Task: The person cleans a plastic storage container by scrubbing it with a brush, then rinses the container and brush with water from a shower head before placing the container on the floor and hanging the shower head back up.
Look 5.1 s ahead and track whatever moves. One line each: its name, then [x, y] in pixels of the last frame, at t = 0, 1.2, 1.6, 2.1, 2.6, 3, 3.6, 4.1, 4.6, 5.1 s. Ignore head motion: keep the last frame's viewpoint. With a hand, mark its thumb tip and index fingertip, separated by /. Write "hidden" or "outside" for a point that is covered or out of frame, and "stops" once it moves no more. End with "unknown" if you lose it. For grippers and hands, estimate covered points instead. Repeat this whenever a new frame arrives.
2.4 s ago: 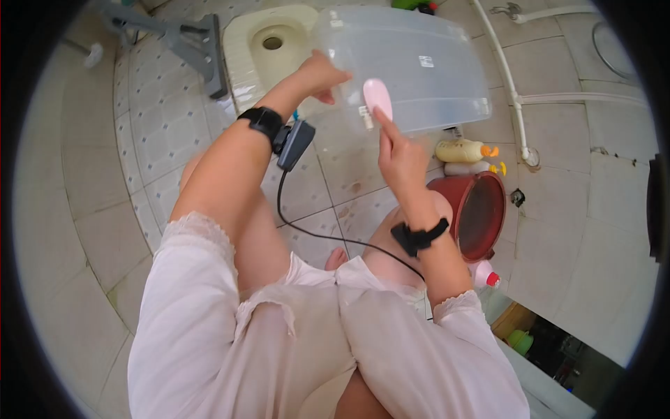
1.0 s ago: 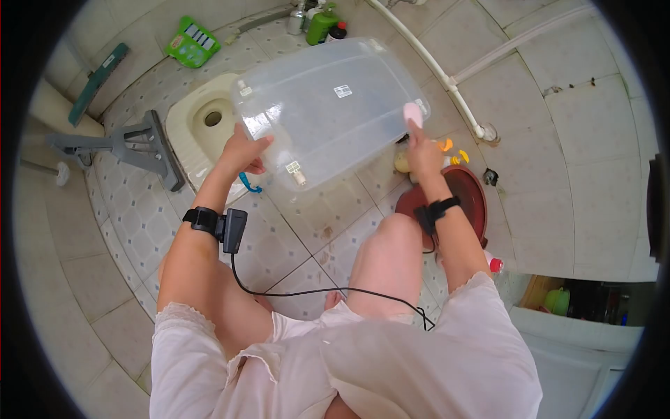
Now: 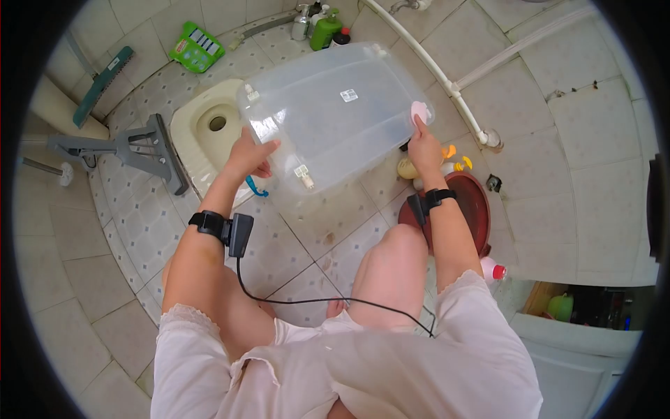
clear plastic storage container: [335, 117] [273, 127] [264, 130] hidden hidden hidden [256, 133] [257, 130] [257, 128] [264, 127]
pink scrub brush: [420, 115] [374, 168] [361, 146] [357, 145] [356, 156] [367, 120] [384, 126] [345, 139] [355, 159] [354, 137]
left hand: [277, 141]/[246, 128] [321, 166]/[312, 134] [319, 158]/[307, 128] unknown
right hand: [416, 131]/[416, 119] [387, 196]/[375, 176] [370, 173]/[362, 154] [363, 172]/[355, 152] [363, 188]/[356, 168] [356, 140]/[383, 114] [379, 143]/[391, 130] [368, 160]/[359, 141] [371, 186]/[363, 165] [366, 160]/[360, 140]

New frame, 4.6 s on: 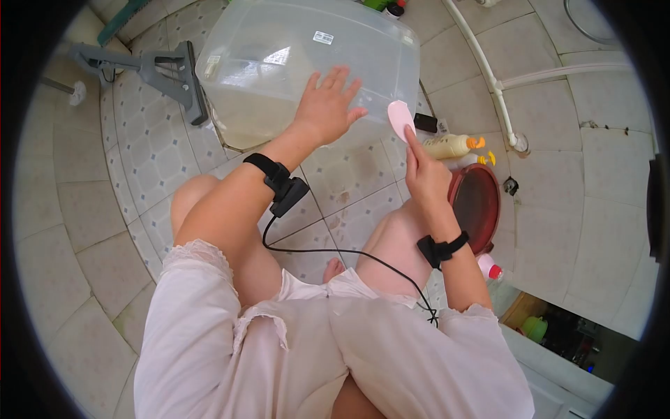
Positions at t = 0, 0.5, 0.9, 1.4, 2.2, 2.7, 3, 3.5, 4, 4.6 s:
clear plastic storage container: [307, 65] [315, 65] [322, 65] [327, 67] [323, 61] [312, 59] [298, 66] [332, 81] [344, 92] [346, 91]
pink scrub brush: [401, 120] [403, 99] [415, 88] [428, 92] [425, 60] [310, 29] [393, 40] [336, 32] [305, 37] [285, 48]
right hand: [410, 150]/[408, 128] [410, 124]/[409, 104] [423, 106]/[422, 91] [434, 112]/[434, 97] [427, 72]/[428, 60] [330, 41]/[327, 32] [403, 51]/[402, 43] [346, 47]/[344, 35] [318, 52]/[313, 40] [296, 58]/[293, 47]

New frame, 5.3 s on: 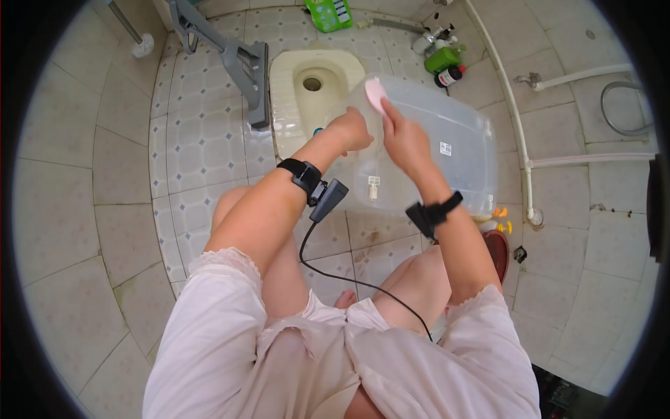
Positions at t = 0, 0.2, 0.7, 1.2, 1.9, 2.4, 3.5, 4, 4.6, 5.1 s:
clear plastic storage container: [417, 149] [417, 149] [417, 148] [419, 148] [420, 148] [418, 149] [420, 150] [425, 153] [428, 158] [428, 164]
pink scrub brush: [376, 96] [385, 79] [399, 99] [402, 84] [402, 87] [392, 89] [417, 97] [381, 99] [431, 179] [413, 203]
left hand: [371, 138]/[348, 118] [371, 140]/[349, 122] [374, 138]/[351, 120] [374, 140]/[353, 120] [375, 140]/[355, 119] [375, 138]/[355, 119] [378, 140]/[358, 121] [381, 139]/[360, 119] [384, 140]/[370, 119] [383, 141]/[368, 120]
right hand: [385, 118]/[383, 103] [395, 97]/[393, 84] [406, 118]/[406, 103] [408, 100]/[407, 87] [412, 102]/[408, 90] [399, 105]/[397, 93] [416, 110]/[416, 100] [390, 118]/[387, 104] [434, 207]/[437, 187] [427, 236]/[431, 212]

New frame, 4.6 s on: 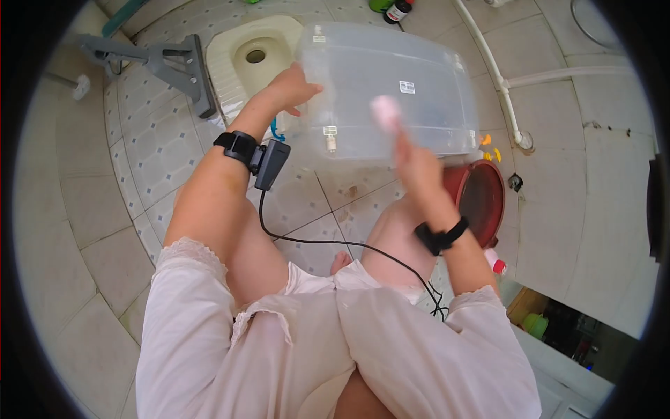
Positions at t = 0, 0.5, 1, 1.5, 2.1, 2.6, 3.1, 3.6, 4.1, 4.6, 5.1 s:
clear plastic storage container: [385, 96] [385, 102] [339, 71] [312, 58] [313, 57] [317, 49] [329, 47] stops
pink scrub brush: [387, 116] [370, 147] [415, 105] [377, 92] [415, 46] [420, 40] outside hidden hidden hidden hidden
left hand: [323, 89]/[306, 72] [322, 90]/[304, 73] [299, 42]/[281, 13] [343, 114]/[344, 69] [339, 108]/[345, 69] [389, 100]/[371, 83] unknown
right hand: [398, 146]/[397, 123] [396, 181]/[394, 153] [417, 133]/[422, 109] [399, 114]/[390, 92] [419, 68]/[413, 53] [438, 72]/[436, 49] unknown

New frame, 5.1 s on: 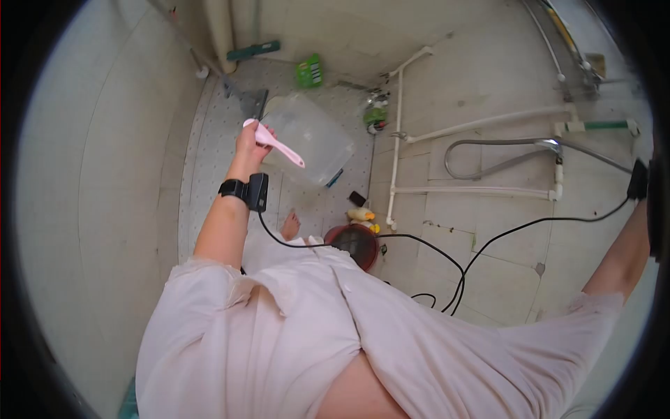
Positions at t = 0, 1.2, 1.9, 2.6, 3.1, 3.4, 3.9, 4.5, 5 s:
pink scrub brush: [273, 142] [268, 167] [298, 154] [284, 161] [289, 166] [293, 163] [298, 140] [303, 156] [292, 157]
chrome shower head: hidden [341, 162] [313, 180] [337, 186] [338, 195] [354, 186] [331, 187] [336, 186] [349, 190]
left hand: [256, 121]/[261, 122] [266, 145]/[267, 149] [308, 141]/[305, 147] [287, 147]/[285, 154] [294, 156]/[292, 163] [297, 154]/[297, 160] [302, 131]/[300, 138] [313, 148]/[307, 141] [296, 146]/[288, 143]

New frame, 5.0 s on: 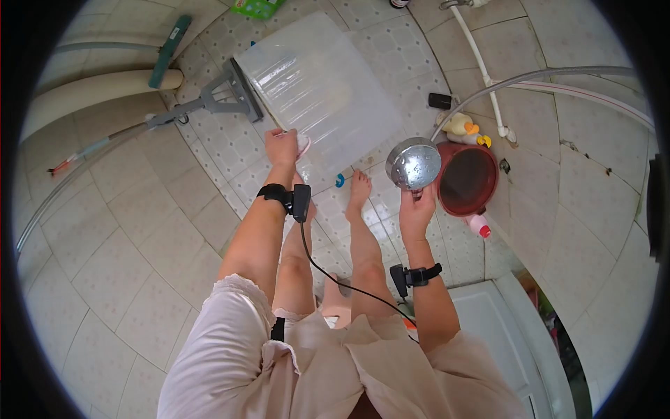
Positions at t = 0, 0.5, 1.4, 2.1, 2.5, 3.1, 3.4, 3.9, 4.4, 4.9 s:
pink scrub brush: [301, 147] [331, 140] [329, 130] [379, 88] [371, 84] [352, 137] [331, 163] [322, 173] [312, 183] [301, 156]
chrome shower head: [414, 167] [360, 175] [303, 159] [292, 134] [296, 131] [291, 134] [289, 134] [270, 166] [273, 175] [276, 196]
left hand: [293, 129]/[281, 131] [334, 116]/[334, 113] [318, 167]/[325, 164] [305, 149]/[302, 153] [305, 148]/[303, 156] [305, 151]/[304, 157] [304, 152]/[305, 156] [293, 168]/[297, 158] [300, 185]/[308, 176] [298, 214]/[293, 204]
right hand: [406, 183]/[413, 179] [370, 197]/[374, 191] [334, 140]/[343, 136] [374, 98]/[376, 85] [365, 99]/[367, 87] [358, 152]/[350, 135] [339, 177]/[329, 162] [331, 165]/[321, 177] [319, 179]/[322, 181] [306, 170]/[302, 169]

